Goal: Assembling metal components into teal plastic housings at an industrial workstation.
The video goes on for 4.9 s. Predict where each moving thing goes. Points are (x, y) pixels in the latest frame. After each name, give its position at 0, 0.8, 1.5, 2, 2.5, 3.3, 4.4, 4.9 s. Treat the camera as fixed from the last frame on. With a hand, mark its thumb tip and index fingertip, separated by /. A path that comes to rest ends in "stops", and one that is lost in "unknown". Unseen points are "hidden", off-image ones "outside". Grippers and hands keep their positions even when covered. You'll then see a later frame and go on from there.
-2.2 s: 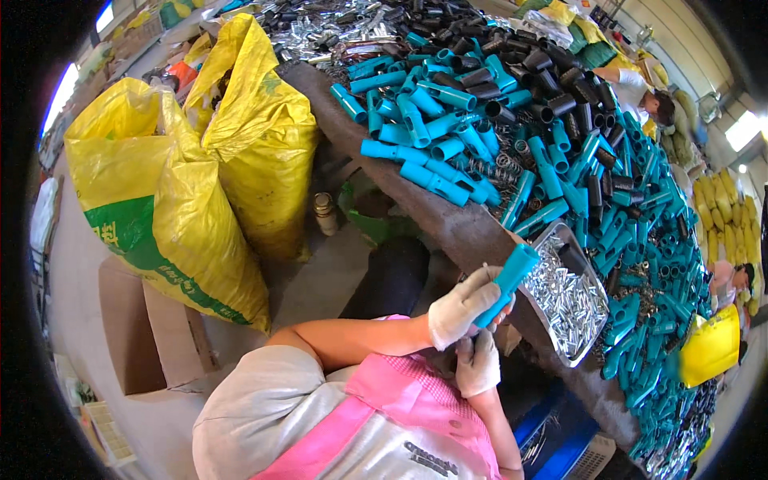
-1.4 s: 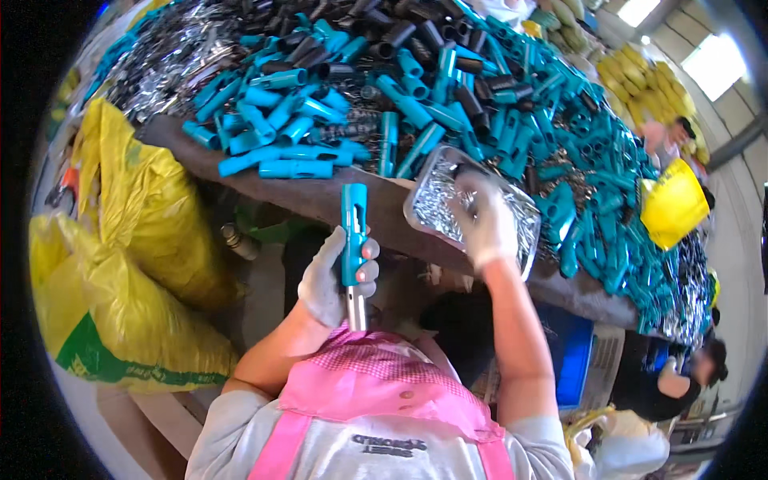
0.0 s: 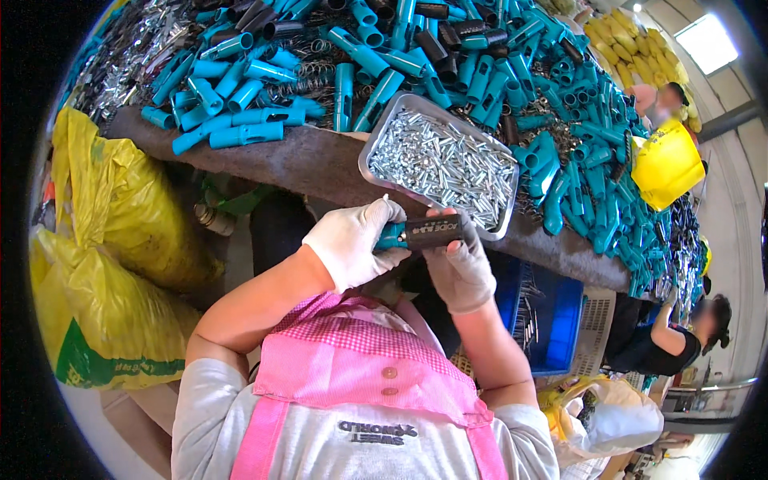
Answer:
teal tubular housing with metal tip: (391, 235) (391, 217) (370, 208) (359, 209) (393, 222) (427, 209) (342, 325) (342, 301)
black grip sleeve: (433, 230) (481, 208) (391, 192) (373, 196) (417, 216) (425, 213) (365, 323) (368, 299)
teal angled pistol handle: (554, 206) (554, 206) (554, 206) (554, 206) (554, 206) (537, 207) (419, 317) (426, 301)
left hand: (400, 254)/(396, 222) (385, 236)/(376, 203) (386, 221)/(384, 178) (387, 221)/(372, 184) (423, 242)/(410, 206) (442, 235)/(438, 217) (357, 344)/(368, 332) (355, 312)/(358, 288)
right hand: (459, 245)/(447, 214) (481, 227)/(489, 189) (451, 122)/(450, 123) (503, 100)/(509, 94) (451, 218)/(450, 209) (576, 190)/(572, 177) (426, 312)/(413, 299) (422, 314)/(413, 315)

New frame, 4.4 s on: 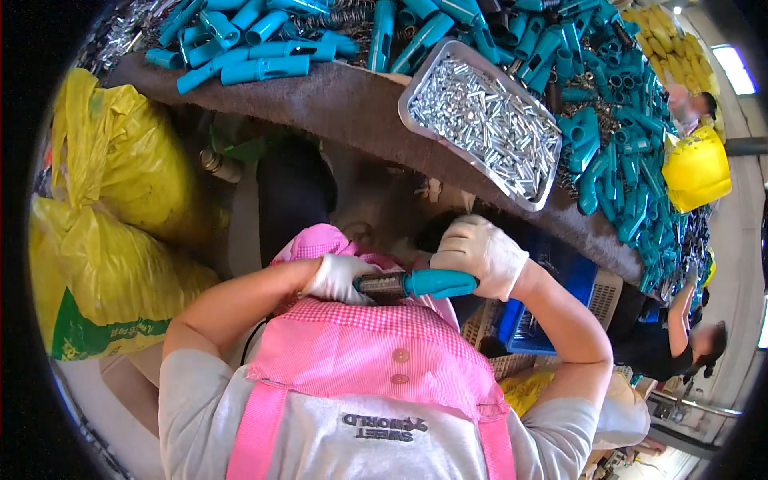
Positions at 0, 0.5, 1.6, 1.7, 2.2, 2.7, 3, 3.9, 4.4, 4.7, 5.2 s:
teal tubular housing with metal tip: (358, 286) (361, 260) (362, 287) (361, 283) (360, 296) (363, 290) (360, 262) (366, 278) (352, 247) (358, 293) (366, 305)
black grip sleeve: (383, 286) (389, 260) (389, 289) (387, 284) (390, 296) (389, 290) (390, 264) (394, 280) (382, 253) (386, 294) (395, 305)
teal angled pistol handle: (440, 283) (450, 267) (447, 294) (447, 290) (465, 258) (449, 292) (450, 268) (457, 282) (447, 262) (466, 285) (459, 306)
left hand: (372, 308)/(384, 295) (374, 274)/(379, 246) (382, 304)/(381, 285) (377, 306)/(379, 286) (365, 318)/(376, 321) (380, 308)/(387, 287) (383, 285)/(396, 246) (378, 297)/(393, 265) (369, 259)/(379, 235) (373, 321)/(387, 304) (374, 333)/(389, 325)
right hand: (454, 282)/(442, 266) (450, 283)/(439, 282) (456, 294)/(450, 280) (458, 290)/(451, 275) (466, 264)/(458, 274) (454, 301)/(449, 291) (444, 299)/(441, 281) (454, 313)/(450, 295) (441, 295)/(437, 280) (472, 280)/(463, 274) (469, 301)/(461, 290)

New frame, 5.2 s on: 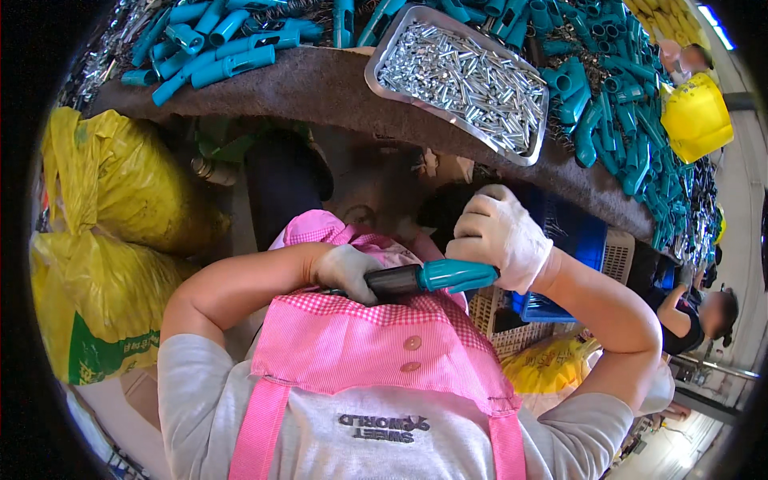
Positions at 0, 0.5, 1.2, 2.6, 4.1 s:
teal tubular housing with metal tip: (362, 283) (365, 238) (361, 245) (346, 35) (397, 170)
black grip sleeve: (392, 281) (398, 235) (394, 244) (371, 114) hidden
teal angled pistol handle: (460, 275) (483, 237) (493, 238) (408, 175) (304, 176)
left hand: (373, 311)/(389, 302) (387, 262)/(394, 225) (380, 248)/(387, 202) (379, 30)/(368, 48) (413, 187)/(428, 176)
right hand: (467, 267)/(457, 256) (504, 229)/(494, 179) (567, 145)/(504, 95) (379, 209)/(389, 142) (498, 156)/(480, 135)

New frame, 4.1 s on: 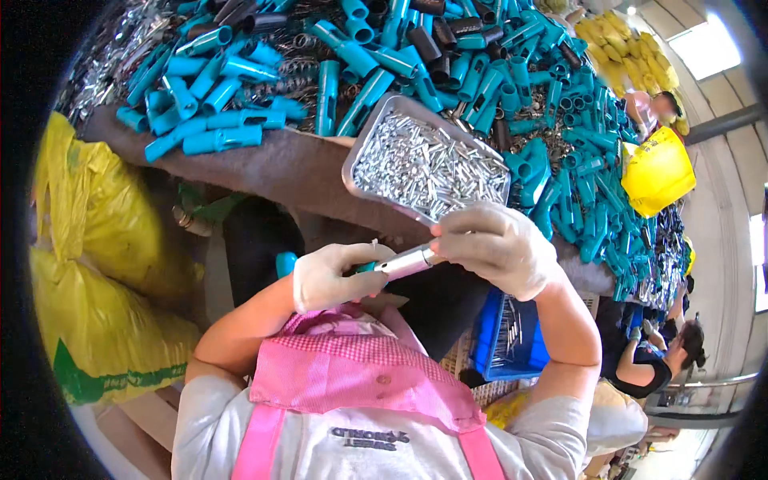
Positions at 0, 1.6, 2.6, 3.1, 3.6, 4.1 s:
teal tubular housing with metal tip: (368, 268) (343, 272) (335, 282) (344, 294) (359, 297) (341, 280)
black grip sleeve: hidden (269, 267) hidden hidden hidden (354, 294)
teal angled pistol handle: (286, 264) (218, 254) (222, 277) (245, 287) (252, 298) (382, 310)
left hand: (382, 281)/(395, 268) (344, 282)/(351, 260) (352, 297)/(352, 272) (365, 311)/(369, 290) (377, 302)/(377, 282) (332, 266)/(339, 269)
right hand: (456, 259)/(441, 246) (408, 277)/(400, 257) (407, 302)/(403, 256) (433, 289)/(401, 250) (448, 257)/(421, 265) (374, 332)/(387, 303)

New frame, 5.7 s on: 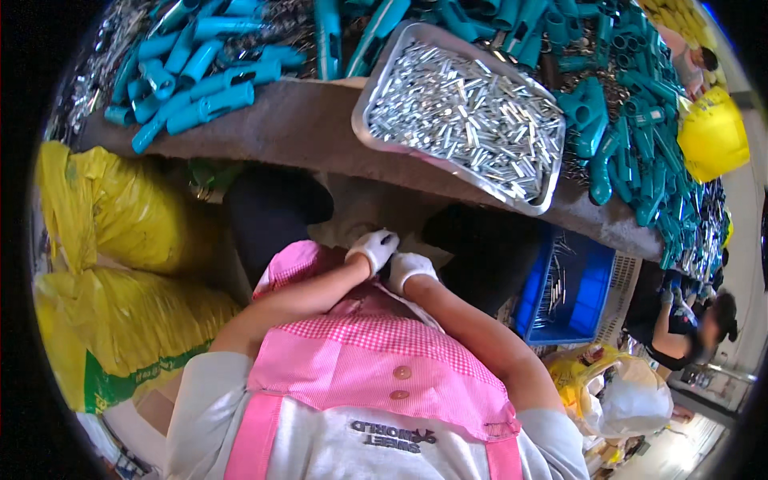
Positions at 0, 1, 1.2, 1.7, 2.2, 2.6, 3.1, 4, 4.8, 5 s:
teal tubular housing with metal tip: hidden hidden (426, 284) (448, 452) (411, 409) (411, 394) (415, 398) hidden hidden hidden
black grip sleeve: hidden hidden (444, 304) (452, 460) (421, 411) (423, 395) (427, 396) hidden hidden hidden
teal angled pistol handle: hidden hidden hidden (458, 474) (434, 416) (438, 396) (441, 395) hidden hidden hidden
left hand: (397, 236)/(393, 235) (386, 234)/(383, 236) (370, 211)/(370, 217) (381, 221)/(380, 212) (334, 152)/(329, 127) (211, 113)/(224, 93) (241, 168)/(244, 156) (283, 179)/(280, 173) (284, 205)/(279, 203) (266, 197)/(262, 192)
right hand: (386, 275)/(392, 268) (381, 270)/(383, 269) (436, 323)/(444, 302) outside (437, 415)/(435, 415) (448, 389)/(446, 388) (446, 385)/(444, 384) (504, 293)/(507, 288) (357, 283)/(361, 281) (389, 302)/(386, 299)

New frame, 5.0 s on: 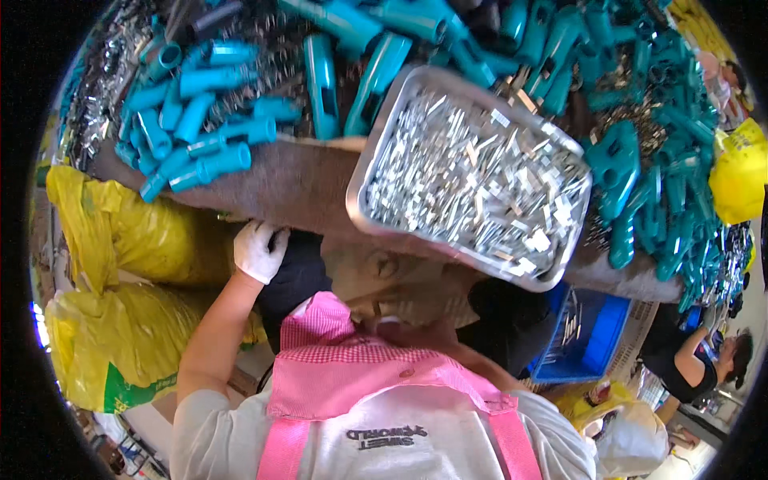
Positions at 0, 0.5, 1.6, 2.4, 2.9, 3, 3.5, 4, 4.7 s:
silver metal tube: hidden hidden (609, 27) (561, 302) (548, 303) (541, 313) (556, 304) (559, 281) (512, 342)
silver metal tube: hidden hidden hidden hidden (551, 51) (562, 108) (432, 321) (494, 257) (427, 308)
left hand: (283, 231)/(279, 227) (275, 238)/(269, 225) (528, 98)/(553, 96) (545, 96)/(548, 94) (556, 31)/(560, 40) (573, 96)/(576, 98) (466, 303)/(458, 313) (523, 239)/(516, 223) (425, 320)/(433, 312)
right hand: (407, 325)/(405, 321) (395, 311)/(396, 299) (621, 31)/(629, 32) (555, 299)/(563, 296) (542, 297)/(545, 297) (531, 310)/(534, 313) (552, 299)/(548, 300) (550, 273)/(549, 271) (503, 341)/(504, 340)

